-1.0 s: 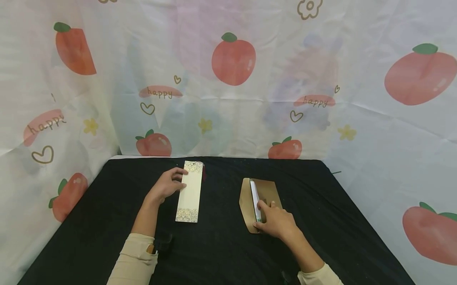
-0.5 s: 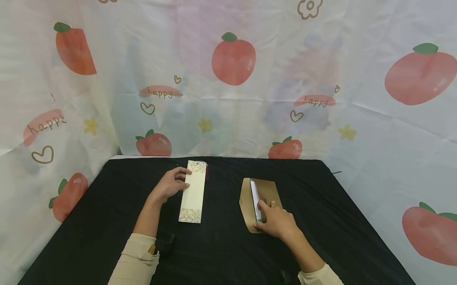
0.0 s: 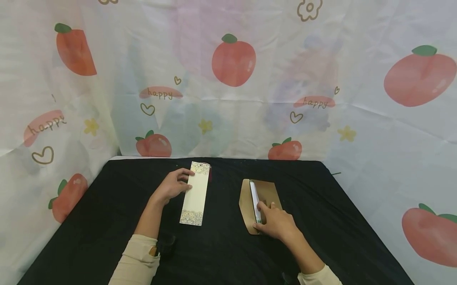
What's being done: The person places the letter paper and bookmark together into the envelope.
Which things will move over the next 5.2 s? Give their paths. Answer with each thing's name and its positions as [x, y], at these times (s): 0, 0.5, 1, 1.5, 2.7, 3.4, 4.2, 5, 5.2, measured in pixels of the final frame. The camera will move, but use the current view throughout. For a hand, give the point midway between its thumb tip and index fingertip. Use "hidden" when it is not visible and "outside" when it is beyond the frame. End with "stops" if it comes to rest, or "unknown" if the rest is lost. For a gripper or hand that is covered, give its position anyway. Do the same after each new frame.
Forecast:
cream bookmark with patterned ends: [196, 193] [199, 195] [204, 198] [208, 200] [217, 204] [223, 203] [234, 207] [237, 207] [238, 207]
left hand: [201, 180] [205, 181] [212, 183] [216, 186] [225, 190] [231, 190] [241, 194] stops

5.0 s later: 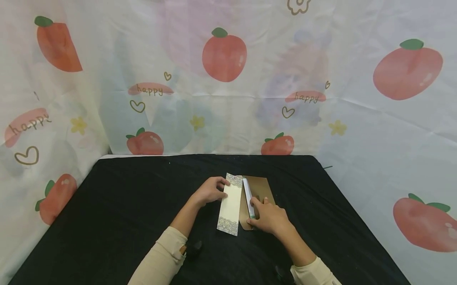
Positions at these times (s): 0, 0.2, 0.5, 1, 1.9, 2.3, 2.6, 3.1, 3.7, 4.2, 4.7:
cream bookmark with patterned ends: [231, 203] [232, 203] [233, 202] [236, 200] [241, 200] [243, 200] [244, 201] [245, 201] [246, 201] stops
left hand: [236, 191] [237, 190] [238, 189] [239, 188] [244, 188] [246, 189] [248, 190] [249, 191] [251, 191] [254, 192] [256, 192]

